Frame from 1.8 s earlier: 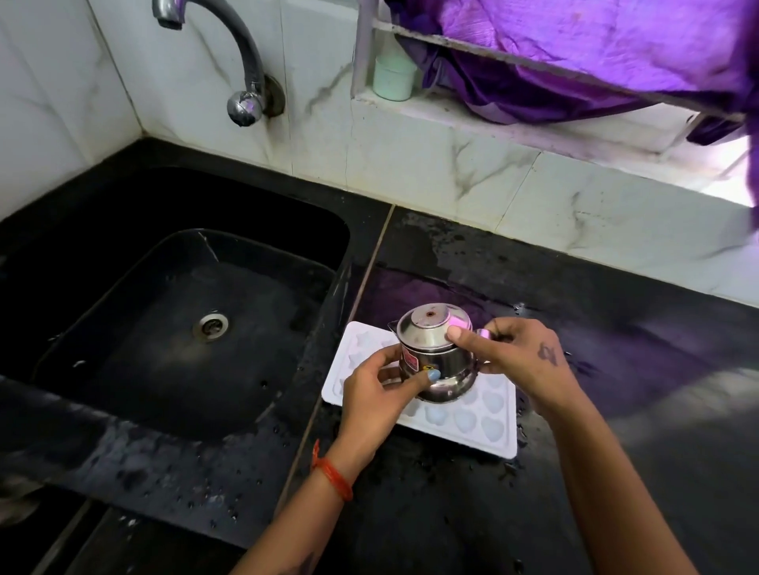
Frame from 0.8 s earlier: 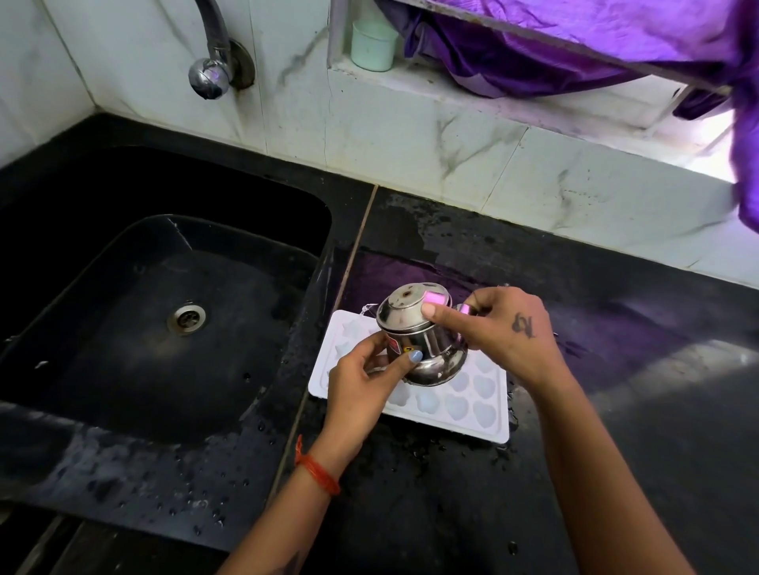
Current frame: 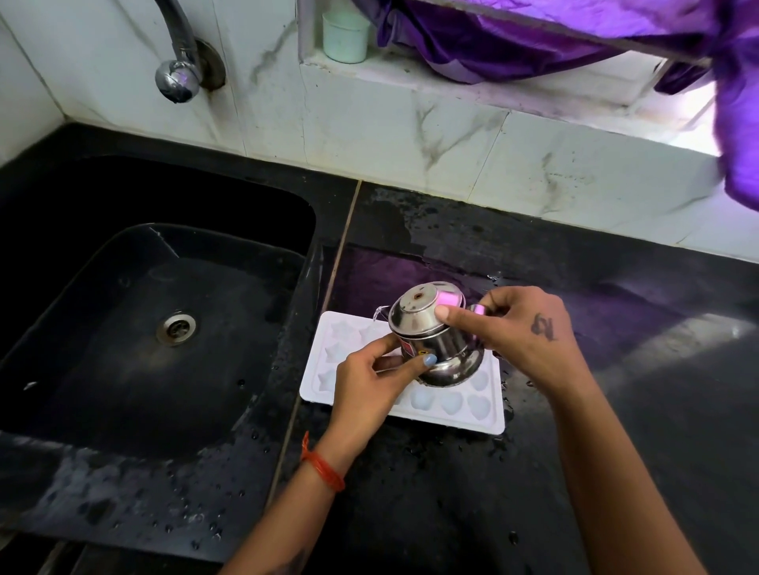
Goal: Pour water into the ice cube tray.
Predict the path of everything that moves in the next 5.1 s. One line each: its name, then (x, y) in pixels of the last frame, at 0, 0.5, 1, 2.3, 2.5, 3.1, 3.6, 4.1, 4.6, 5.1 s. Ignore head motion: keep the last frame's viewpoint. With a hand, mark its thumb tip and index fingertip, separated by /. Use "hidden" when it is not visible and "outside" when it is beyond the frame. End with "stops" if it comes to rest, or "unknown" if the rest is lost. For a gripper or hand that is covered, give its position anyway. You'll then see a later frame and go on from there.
small lidded steel pot: (435, 333) (440, 339) (444, 338) (475, 343) (485, 345) (509, 354) (512, 352) (534, 361) (548, 366) (551, 361)
left hand: (433, 357)/(423, 334) (435, 363)/(430, 348) (442, 361)/(426, 335) (478, 365)/(461, 354) (489, 369)/(473, 358) (501, 379)/(495, 373) (512, 375)/(496, 363) (529, 385)/(524, 378) (539, 389)/(533, 381) (547, 383)/(535, 369)
right hand: (438, 303)/(476, 331) (439, 306)/(481, 334) (458, 320)/(483, 344) (496, 323)/(514, 347) (506, 322)/(526, 351) (516, 317)/(546, 349) (533, 330)/(552, 359) (552, 328)/(574, 365) (559, 328)/(587, 365) (577, 336)/(590, 363)

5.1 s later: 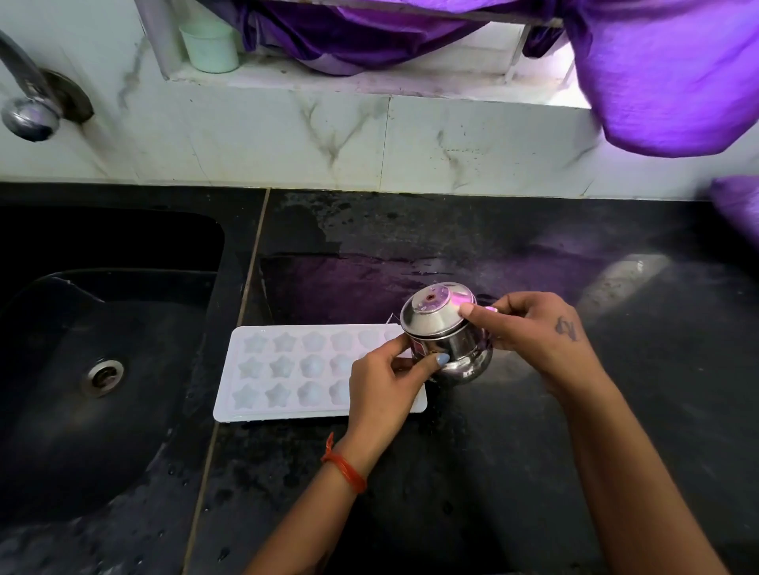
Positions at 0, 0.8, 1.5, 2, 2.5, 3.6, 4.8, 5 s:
small lidded steel pot: (445, 331) (471, 339) (459, 332) (364, 341) (304, 352) (306, 346) (341, 353) (349, 355)
left hand: (446, 353)/(437, 342) (474, 362)/(462, 360) (457, 350)/(445, 333) (366, 360)/(353, 338) (309, 373)/(307, 355) (313, 368)/(302, 347) (347, 376)/(337, 363) (354, 378)/(345, 365)
right hand: (456, 303)/(477, 326) (470, 304)/(501, 328) (481, 310)/(486, 323) (374, 314)/(392, 326) (295, 320)/(332, 336) (306, 321)/(340, 334) (336, 332)/(372, 343) (342, 332)/(380, 345)

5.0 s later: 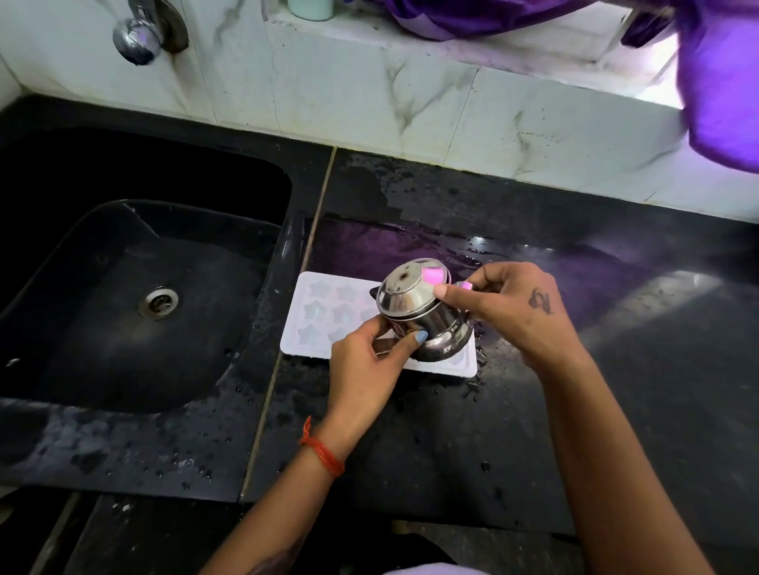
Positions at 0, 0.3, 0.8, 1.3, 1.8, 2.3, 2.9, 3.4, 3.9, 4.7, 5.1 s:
small lidded steel pot: (423, 308) (437, 316) (444, 317) (450, 317) (473, 325) (474, 326) (492, 331) (500, 330) (508, 327) (532, 337) (532, 338)
left hand: (422, 331)/(412, 319) (439, 339)/(427, 331) (446, 342)/(436, 336) (446, 339)/(437, 328) (467, 351)/(455, 346) (469, 348)/(458, 339) (490, 356)/(477, 349) (494, 355)/(487, 348) (508, 349)/(490, 342) (529, 365)/(523, 361) (526, 363)/(510, 355)
right hand: (428, 282)/(457, 303) (439, 285)/(470, 307) (443, 287)/(475, 309) (459, 292)/(485, 315) (475, 296)/(508, 320) (479, 297)/(508, 321) (498, 300)/(528, 327) (504, 300)/(539, 324) (523, 308)/(543, 321) (537, 312)/(570, 335) (544, 316)/(567, 336)

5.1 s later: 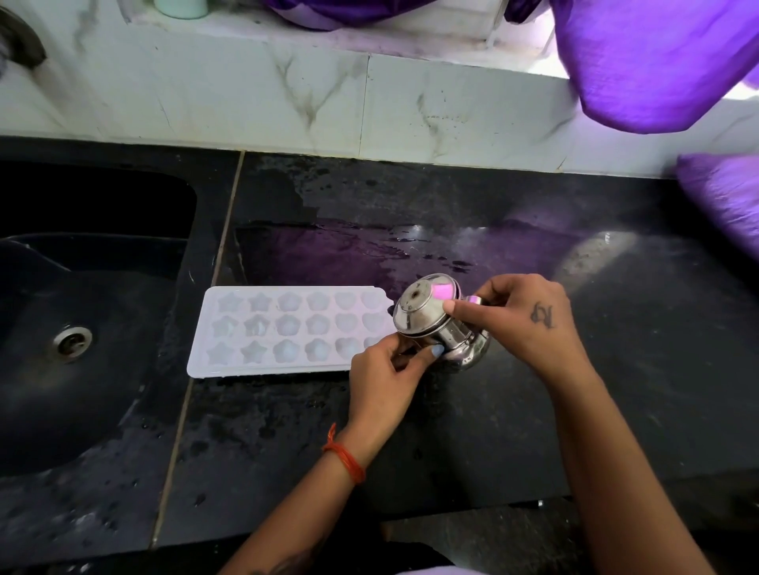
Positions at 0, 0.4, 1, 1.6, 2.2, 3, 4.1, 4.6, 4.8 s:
small lidded steel pot: (440, 320) (416, 309) (307, 315) (265, 330) (280, 328) (302, 339) (341, 338) (351, 330) (361, 331)
left hand: (440, 346)/(428, 340) (417, 333)/(405, 322) (315, 341)/(305, 330) (279, 358)/(277, 360) (290, 353)/(283, 345) (313, 371)/(308, 360) (348, 370)/(342, 358) (360, 357)/(347, 352) (369, 360)/(356, 354)
right hand: (442, 297)/(469, 313) (427, 288)/(450, 303) (304, 290)/(337, 301) (235, 305)/(278, 311) (269, 304)/(305, 312) (279, 314)/(319, 324) (319, 311)/(359, 325) (344, 307)/(379, 318) (354, 308)/(387, 321)

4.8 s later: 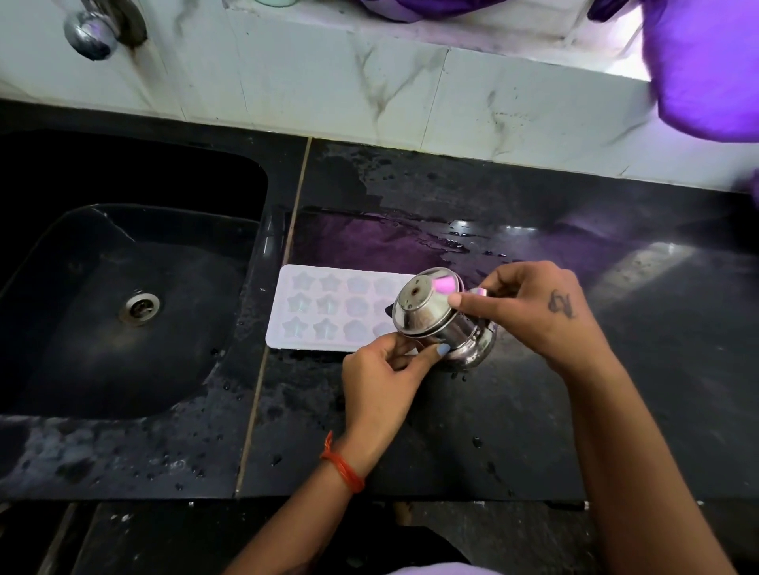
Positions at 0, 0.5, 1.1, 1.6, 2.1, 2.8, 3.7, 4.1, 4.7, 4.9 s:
small lidded steel pot: (442, 317) (454, 323) (462, 322) (482, 330) (484, 331) (506, 330) (516, 332) (517, 327) (490, 300) (458, 290)
left hand: (446, 345)/(431, 339) (453, 355)/(445, 346) (463, 353)/(454, 343) (480, 361)/(470, 349) (481, 363)/(476, 351) (502, 362)/(492, 349) (510, 366)/(504, 351) (514, 360)/(504, 348) (504, 329)/(454, 297) (475, 317)/(421, 273)
right hand: (445, 293)/(472, 308) (449, 297)/(485, 312) (464, 300)/(496, 316) (481, 303)/(514, 320) (477, 304)/(515, 320) (512, 307)/(541, 323) (513, 309)/(553, 327) (525, 308)/(553, 322) (519, 276)/(526, 289) (486, 268)/(498, 281)

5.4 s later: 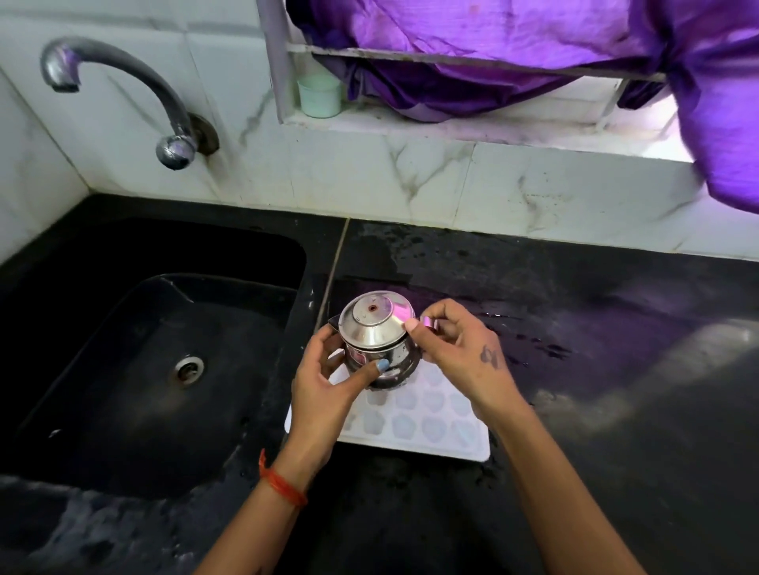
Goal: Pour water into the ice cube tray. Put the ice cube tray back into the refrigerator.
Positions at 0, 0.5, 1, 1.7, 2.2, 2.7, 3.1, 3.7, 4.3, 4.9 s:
small lidded steel pot: (379, 338) (345, 273) (350, 230) (356, 235) stops
white ice cube tray: (389, 409) (389, 409) (389, 409) (389, 409) (389, 409) (389, 409) (386, 398) (387, 394) (361, 402) (221, 461)
left hand: (389, 366)/(351, 319) (350, 295)/(322, 257) (356, 247)/(331, 216) (361, 251)/(336, 225) (353, 258)/(318, 228) (345, 341)/(314, 292) (331, 399)/(303, 354) (302, 397)/(300, 395) (264, 416)/(267, 407) (61, 561)/(70, 530)
right hand: (403, 320)/(418, 330) (354, 253)/(364, 247) (363, 220)/(371, 211) (367, 227)/(374, 217) (376, 240)/(397, 220) (410, 329)/(440, 300) (441, 405)/(467, 369) (476, 406)/(490, 383) (451, 405)/(459, 377) (312, 425)/(316, 388)

